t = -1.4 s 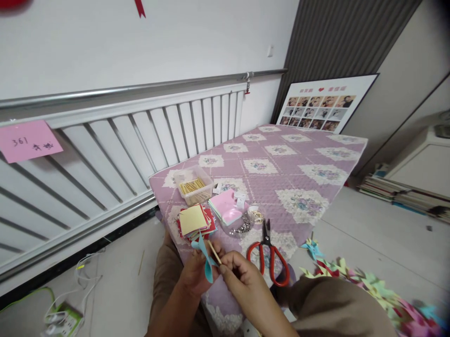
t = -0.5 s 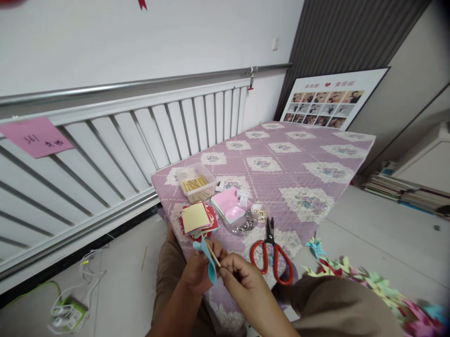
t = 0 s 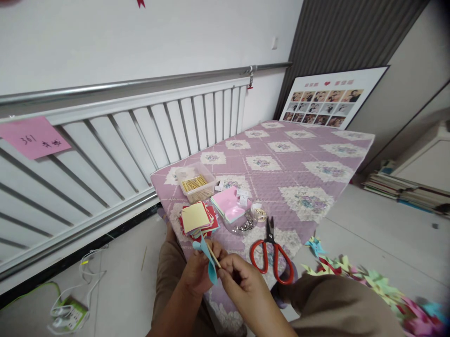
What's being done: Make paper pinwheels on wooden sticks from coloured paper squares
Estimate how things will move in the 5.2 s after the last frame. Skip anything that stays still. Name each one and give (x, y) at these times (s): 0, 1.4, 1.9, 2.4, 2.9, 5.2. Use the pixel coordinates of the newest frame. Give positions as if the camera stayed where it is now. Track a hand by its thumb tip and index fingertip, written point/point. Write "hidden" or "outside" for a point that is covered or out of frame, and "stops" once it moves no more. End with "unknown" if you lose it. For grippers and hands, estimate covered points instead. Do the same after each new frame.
blue paper pinwheel on wooden stick: (209, 255) (228, 244) (229, 243) (222, 237) (222, 211) (245, 173)
left hand: (210, 251)/(207, 258) (225, 243)/(222, 241) (229, 241)/(226, 239) (220, 234)/(221, 239) (220, 215)/(220, 214) unknown
right hand: (222, 269)/(223, 278) (232, 260)/(234, 269) (231, 256)/(235, 267) (231, 258)/(235, 264) unknown

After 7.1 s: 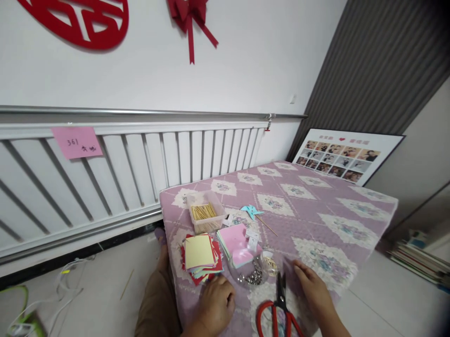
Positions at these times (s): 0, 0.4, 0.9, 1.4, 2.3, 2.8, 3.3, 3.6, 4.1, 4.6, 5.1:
yellow paper square: (199, 251) (199, 251) (199, 251) (199, 251) (200, 247) (199, 246) (227, 301) (227, 298) (227, 295) (222, 292) (222, 293)
left hand: (228, 297)/(235, 298) (228, 297)/(234, 300) (216, 292)/(223, 294) (201, 260)/(202, 251) (204, 259)/(204, 254) (194, 250)/(199, 246) (217, 305)/(229, 304) (214, 307)/(217, 284) (214, 294)/(220, 285) stops
right hand: (295, 267)/(290, 263) (287, 277)/(286, 270) (231, 303)/(228, 296) (224, 307)/(218, 305) stops

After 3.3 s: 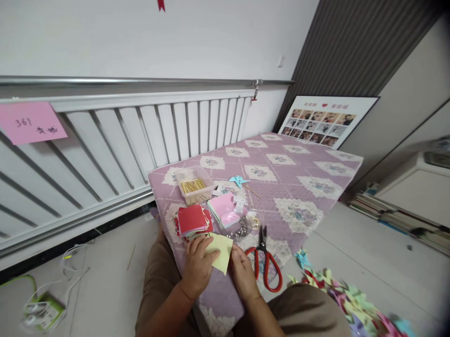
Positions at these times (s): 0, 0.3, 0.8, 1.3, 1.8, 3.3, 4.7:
yellow paper square: (219, 251) (219, 249) (219, 248) (215, 246) stops
red-handled scissors: (262, 253) (262, 253) (262, 253) (262, 253) (262, 253) (238, 301) (232, 304)
left hand: (210, 255)/(220, 253) (208, 257)/(209, 240) stops

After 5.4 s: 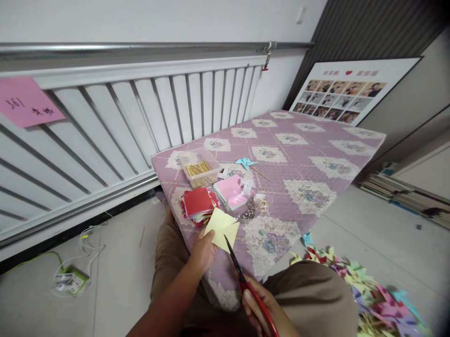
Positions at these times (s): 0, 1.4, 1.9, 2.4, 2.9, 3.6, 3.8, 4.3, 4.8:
left hand: (217, 230)/(217, 221) (223, 236)/(219, 226) stops

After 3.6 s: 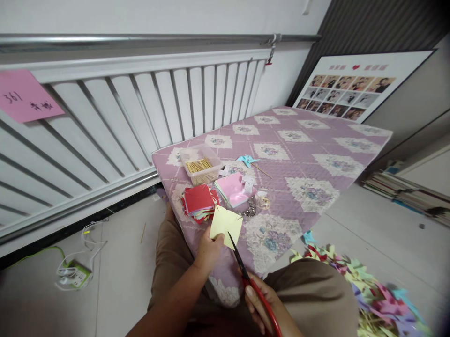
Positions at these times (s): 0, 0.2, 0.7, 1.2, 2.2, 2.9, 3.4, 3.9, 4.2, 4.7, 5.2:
yellow paper square: (226, 227) (226, 226) (227, 227) (226, 227) (226, 231) (241, 261) (243, 251) (240, 251) (230, 241) (221, 231) (219, 230)
red-handled scissors: (246, 278) (246, 278) (247, 279) (247, 279) (276, 281) (268, 261) (271, 261) (268, 261) (276, 266) (252, 284) (245, 289)
left hand: (223, 235)/(222, 226) (224, 234)/(223, 226) (224, 235)/(222, 225) (224, 235)/(222, 225) (225, 233)/(221, 224) (229, 241)/(237, 237) (243, 260)/(241, 255) (238, 256)/(239, 254) (228, 246)/(227, 244) (221, 234)/(219, 234) (219, 234)/(216, 232)
right hand: (247, 283)/(235, 271) (245, 283)/(235, 271) (246, 283)/(236, 272) (246, 285)/(235, 273) (285, 298)/(268, 274) (251, 261)/(253, 246) (254, 255)/(261, 242) (252, 256)/(259, 244) (267, 265)/(266, 250) (263, 303)/(244, 279) (253, 303)/(239, 284)

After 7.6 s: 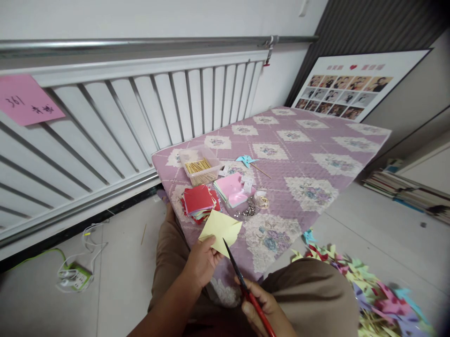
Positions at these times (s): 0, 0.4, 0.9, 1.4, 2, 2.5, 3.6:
yellow paper square: (221, 233) (221, 234) (220, 235) (218, 241) (242, 300) (260, 269) (227, 231)
red-handled scissors: (245, 289) (246, 290) (247, 295) (274, 291) (275, 298) (290, 282) (255, 285)
left hand: (218, 236)/(217, 231) (219, 236)/(217, 232) (219, 239)/(217, 234) (212, 244)/(214, 244) (238, 285)/(242, 292) (251, 289)/(251, 273) (226, 231)/(227, 231)
right hand: (240, 301)/(230, 280) (241, 302)/(231, 282) (245, 309)/(232, 283) (276, 308)/(257, 280) (258, 303)/(250, 267) (271, 276)/(272, 263) (263, 301)/(245, 280)

